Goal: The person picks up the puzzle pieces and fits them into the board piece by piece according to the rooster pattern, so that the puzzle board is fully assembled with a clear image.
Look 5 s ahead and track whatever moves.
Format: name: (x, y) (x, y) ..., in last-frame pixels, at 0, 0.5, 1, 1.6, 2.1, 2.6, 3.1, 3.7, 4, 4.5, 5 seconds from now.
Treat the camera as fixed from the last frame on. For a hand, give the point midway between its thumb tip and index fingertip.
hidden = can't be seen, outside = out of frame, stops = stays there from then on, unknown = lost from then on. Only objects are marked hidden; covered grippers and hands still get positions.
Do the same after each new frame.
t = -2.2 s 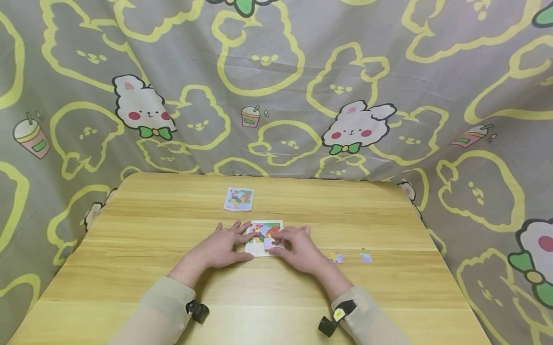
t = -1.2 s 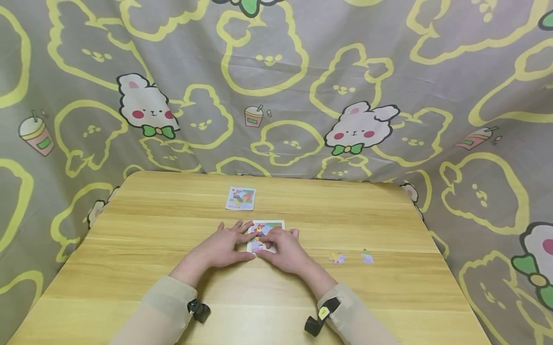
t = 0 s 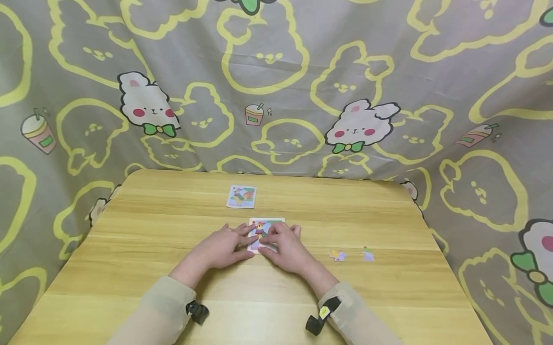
yellow and lavender puzzle piece: (339, 255) (339, 255) (339, 255) hidden hidden (340, 254) (340, 254) (338, 254) (339, 254) (329, 249) (308, 243)
right hand: (259, 248) (259, 248) (279, 247) (312, 245) (332, 245) (338, 254) (340, 258) (338, 256) (338, 257) (329, 253) (307, 247)

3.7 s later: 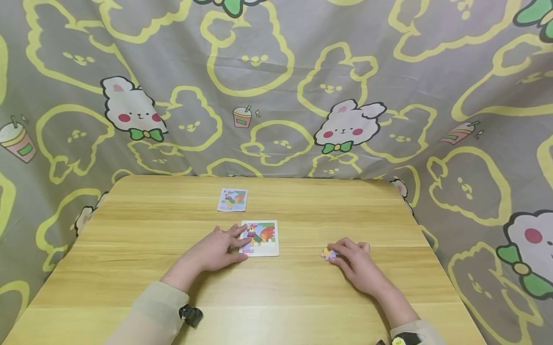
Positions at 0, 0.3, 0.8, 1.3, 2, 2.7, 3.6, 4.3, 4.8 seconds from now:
yellow and lavender puzzle piece: (329, 254) (330, 254) (320, 249) (299, 244) (270, 244) (258, 246) stops
right hand: (330, 256) (329, 257) (320, 253) (298, 248) (269, 247) (257, 250) stops

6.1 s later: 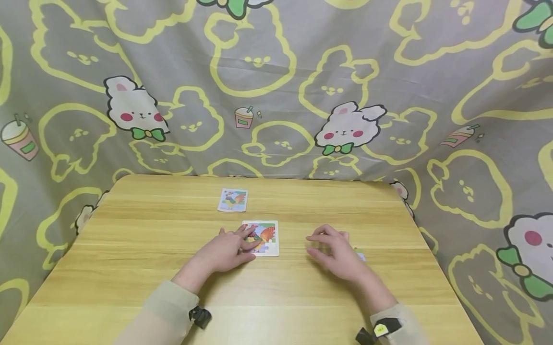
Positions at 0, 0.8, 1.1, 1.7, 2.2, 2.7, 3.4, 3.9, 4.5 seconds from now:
green and lavender puzzle piece: (361, 256) hidden hidden (359, 254) (359, 253) (357, 253) (354, 252) (347, 250) (328, 246)
right hand: (307, 247) (346, 246) (352, 249) (358, 255) (360, 257) (356, 254) (355, 255) (349, 245) (329, 244)

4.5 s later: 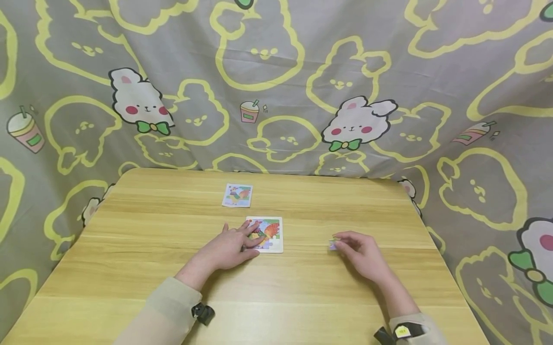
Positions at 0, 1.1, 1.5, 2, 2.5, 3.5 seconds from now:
green and lavender puzzle piece: (334, 244) (297, 245) (284, 245) (275, 243) stops
right hand: (335, 242) (298, 242) (286, 242) (274, 240) stops

